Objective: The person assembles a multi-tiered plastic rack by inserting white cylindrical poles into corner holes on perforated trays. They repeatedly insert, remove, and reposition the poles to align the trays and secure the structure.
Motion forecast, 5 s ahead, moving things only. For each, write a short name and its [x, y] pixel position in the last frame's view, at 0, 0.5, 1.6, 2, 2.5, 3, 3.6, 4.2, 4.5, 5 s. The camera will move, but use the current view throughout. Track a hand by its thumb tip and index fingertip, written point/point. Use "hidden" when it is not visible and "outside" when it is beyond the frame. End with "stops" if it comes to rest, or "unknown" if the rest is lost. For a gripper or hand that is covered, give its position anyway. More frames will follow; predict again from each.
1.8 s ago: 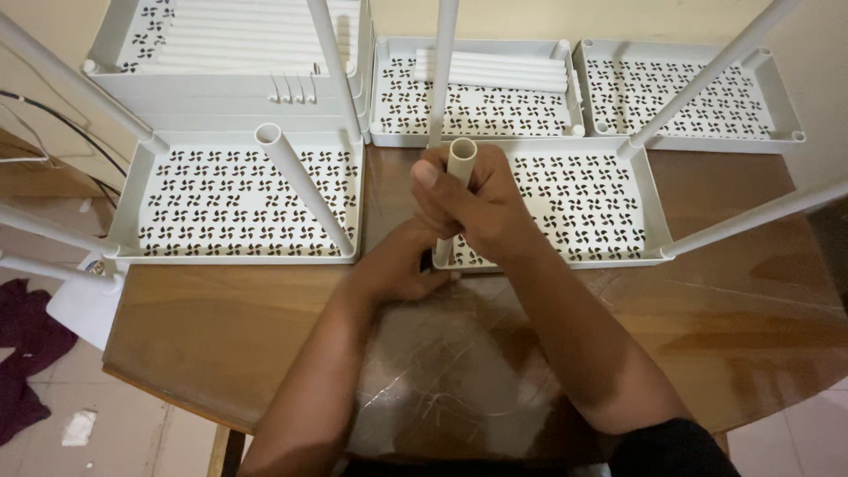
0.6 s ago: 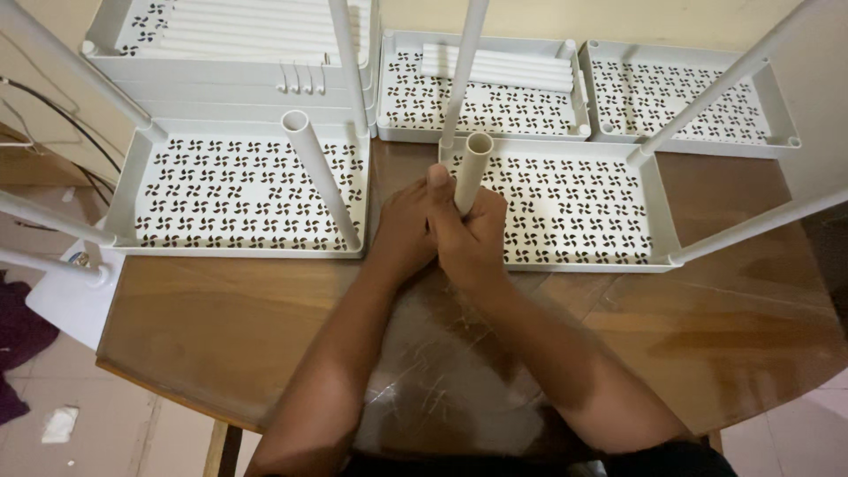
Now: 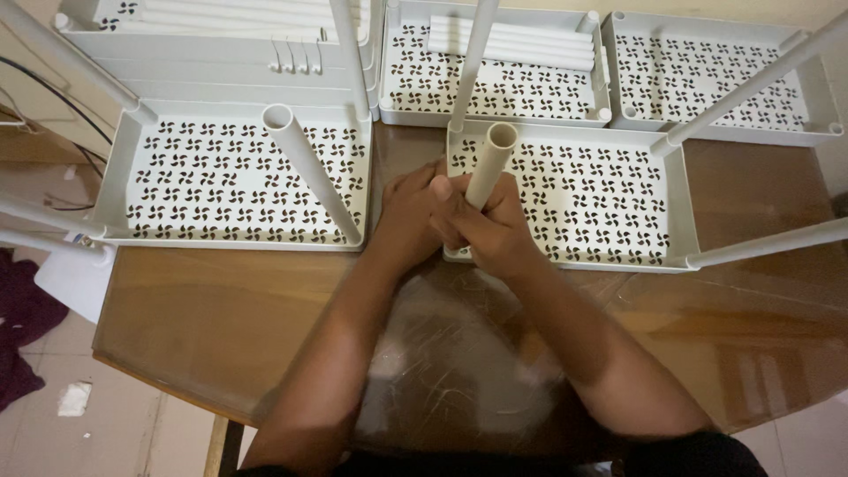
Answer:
white perforated tray with four poles: [570, 199] [572, 198] [580, 205] [600, 229] [593, 219] [597, 221] [597, 223] [595, 218] [589, 208] [571, 213]
white plastic pole: [480, 186] [487, 191] [498, 220] [529, 262] stops
white plastic pole: [472, 64] [472, 64] [472, 64] [472, 64] [491, 82] [495, 75] [495, 67] [492, 73] [486, 69] [386, 26]
left hand: [463, 221]/[471, 184] [470, 217]/[473, 183] [495, 231]/[499, 226] [473, 228]/[477, 217] [461, 187]/[455, 162] [463, 186]/[462, 156] [459, 189]/[456, 154] [468, 185]/[457, 157] [464, 192]/[460, 144] [450, 244]/[462, 239]
right hand: [444, 187]/[457, 230] [446, 197]/[474, 228] [527, 231]/[543, 242] [518, 201]/[539, 208] [468, 7]/[458, 39] outside/[483, 78] [466, 17]/[503, 73] [465, 7]/[491, 67] [484, 38]/[481, 28] [575, 301]/[574, 253]

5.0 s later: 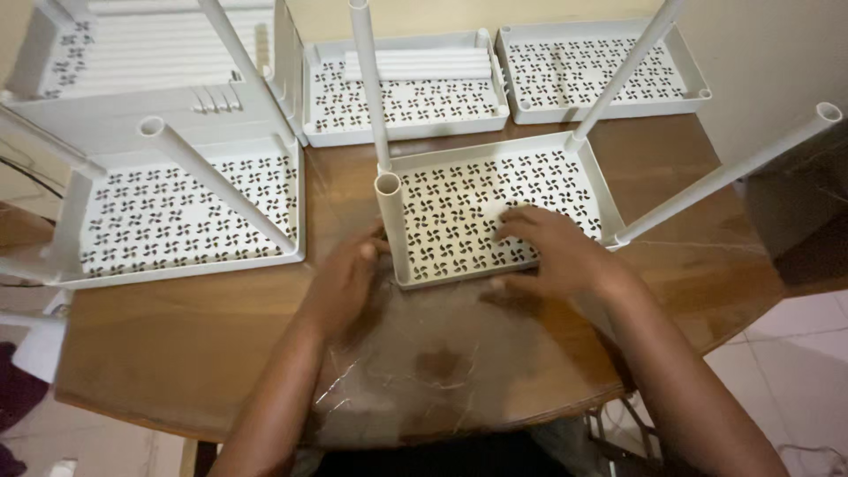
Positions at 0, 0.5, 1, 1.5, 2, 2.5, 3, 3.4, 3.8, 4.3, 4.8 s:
white perforated tray with four poles: [497, 208] [474, 209] [434, 200] [425, 194] [424, 192] [425, 189] [426, 186] [436, 191] [461, 198] [496, 207] [524, 208]
white perforated tray: [599, 72] [599, 72] [599, 72] [599, 72] [599, 72] [599, 72] [609, 69] [614, 81] [644, 90] [811, 29] outside
left hand: [375, 242]/[392, 239] [359, 258]/[339, 237] [410, 298]/[410, 276] [415, 285]/[411, 238] [417, 273]/[412, 234] [437, 261]/[440, 234] [436, 253]/[443, 234] [446, 256]/[454, 241] [459, 267]/[472, 252] [497, 276]/[504, 261] [514, 271]/[534, 259]
right hand: [501, 282]/[495, 240] [476, 271]/[465, 254] [437, 263]/[428, 242] [424, 256]/[417, 231] [428, 256]/[425, 225] [648, 197]/[609, 207] [553, 131]/[563, 101] [564, 136]/[569, 126] [611, 145]/[615, 130] [769, 100]/[785, 80] [827, 37]/outside

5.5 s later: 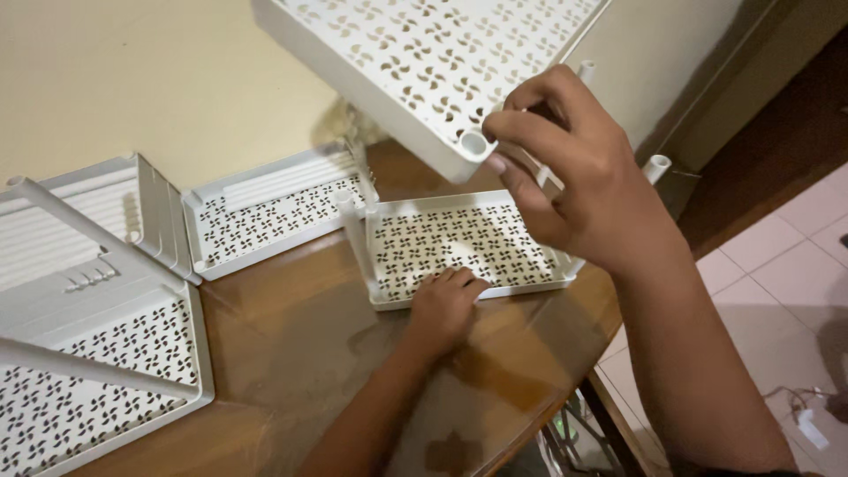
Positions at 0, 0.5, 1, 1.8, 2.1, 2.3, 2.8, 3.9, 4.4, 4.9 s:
white perforated tray with four poles: [464, 249] [471, 240] [559, 191] [500, 217] [500, 217] [500, 217] [508, 203] [508, 164] stops
white perforated tray: [437, 53] [345, 80] [355, 99] [276, 188] [278, 237] [291, 263] [293, 273] [313, 294] [336, 308] [372, 319]
left hand: [472, 305]/[487, 288] [524, 283]/[534, 268] [545, 213]/[543, 185] [311, 335]/[302, 327] [300, 360]/[282, 345] [286, 372]/[287, 350] [318, 379]/[309, 361] [328, 417]/[340, 396] [344, 432]/[352, 416] [315, 449]/[321, 424]
right hand: [499, 160]/[492, 129] [454, 192]/[445, 168] [460, 210]/[447, 195] [381, 280]/[361, 267] [392, 318]/[368, 293] [398, 335]/[371, 308] [470, 229]/[465, 204] [460, 171]/[460, 156] [422, 191]/[415, 183] [422, 218]/[425, 213]

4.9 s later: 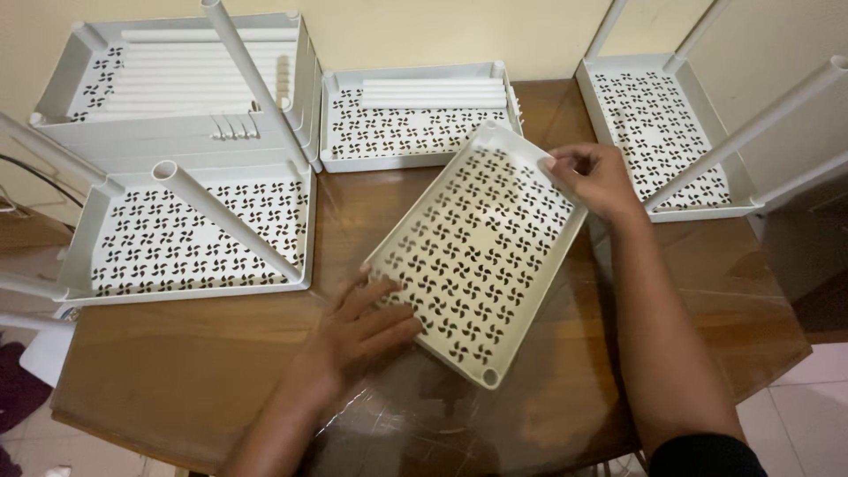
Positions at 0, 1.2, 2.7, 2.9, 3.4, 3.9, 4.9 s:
white perforated tray: [480, 246] [447, 222] [435, 223] [433, 221] [432, 220] [421, 223] [423, 226]
white plastic pole: [433, 102] [433, 102] [424, 102] [424, 112] [437, 68] [551, 69] [553, 68]
left hand: [399, 344]/[413, 323] [406, 302]/[426, 268] [436, 231]/[428, 194] [436, 231]/[429, 193] [436, 226]/[430, 190] [489, 251]/[483, 205] [501, 240]/[495, 195]
right hand: [550, 165]/[552, 162] [546, 204]/[561, 201] [462, 123]/[455, 108] [466, 123]/[458, 112] [471, 92]/[474, 71] [537, 70]/[538, 81] [531, 76]/[546, 113]

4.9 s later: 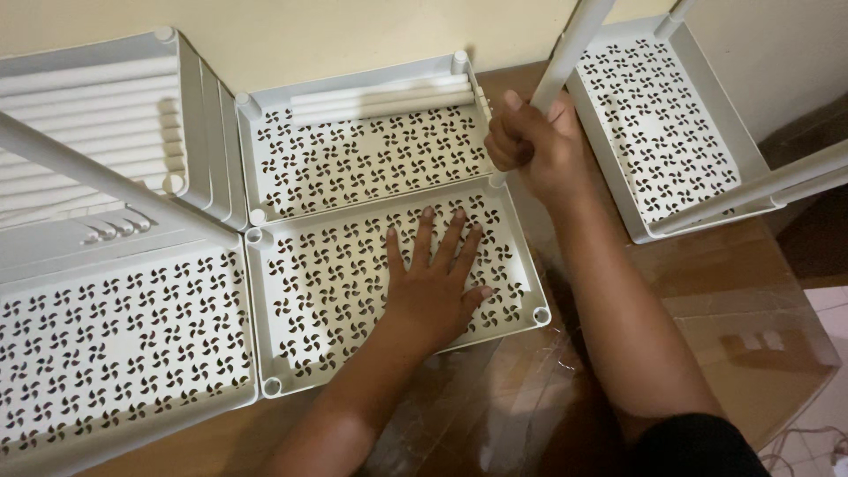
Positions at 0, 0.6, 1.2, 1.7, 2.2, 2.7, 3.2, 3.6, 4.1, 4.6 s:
white plastic pole: [546, 90] [552, 83] [553, 89] [553, 92] [553, 99] [563, 104] [560, 106] [562, 99] [569, 103] [546, 156]
right hand: [513, 97]/[535, 140] [493, 183]/[499, 155] [531, 94]/[523, 102] [519, 62]/[524, 137] [507, 97]/[540, 127] [547, 57]/[534, 73] [553, 24]/[535, 98] [535, 39]/[547, 104] [536, 52]/[560, 101] [483, 155]/[495, 158]

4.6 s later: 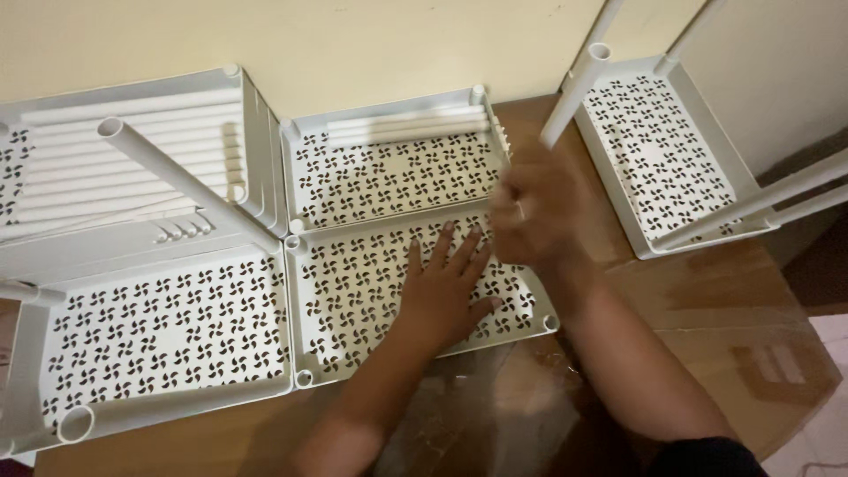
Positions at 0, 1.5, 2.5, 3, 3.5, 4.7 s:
white perforated tray: [413, 288] [426, 284] [455, 288] [458, 287] [455, 287] [462, 281]
white plastic pole: [408, 134] [350, 117] [321, 146] [300, 157] [288, 163] [281, 162]
left hand: [499, 303]/[484, 248] [438, 326]/[422, 274] [423, 320]/[418, 266] [425, 318]/[415, 262] [426, 316]/[416, 259] [426, 311]/[417, 264]
right hand: [492, 171]/[502, 173] [350, 104]/[322, 91] [301, 124]/[303, 147] [254, 137]/[296, 182] [246, 145]/[277, 178] [211, 93]/[264, 167]

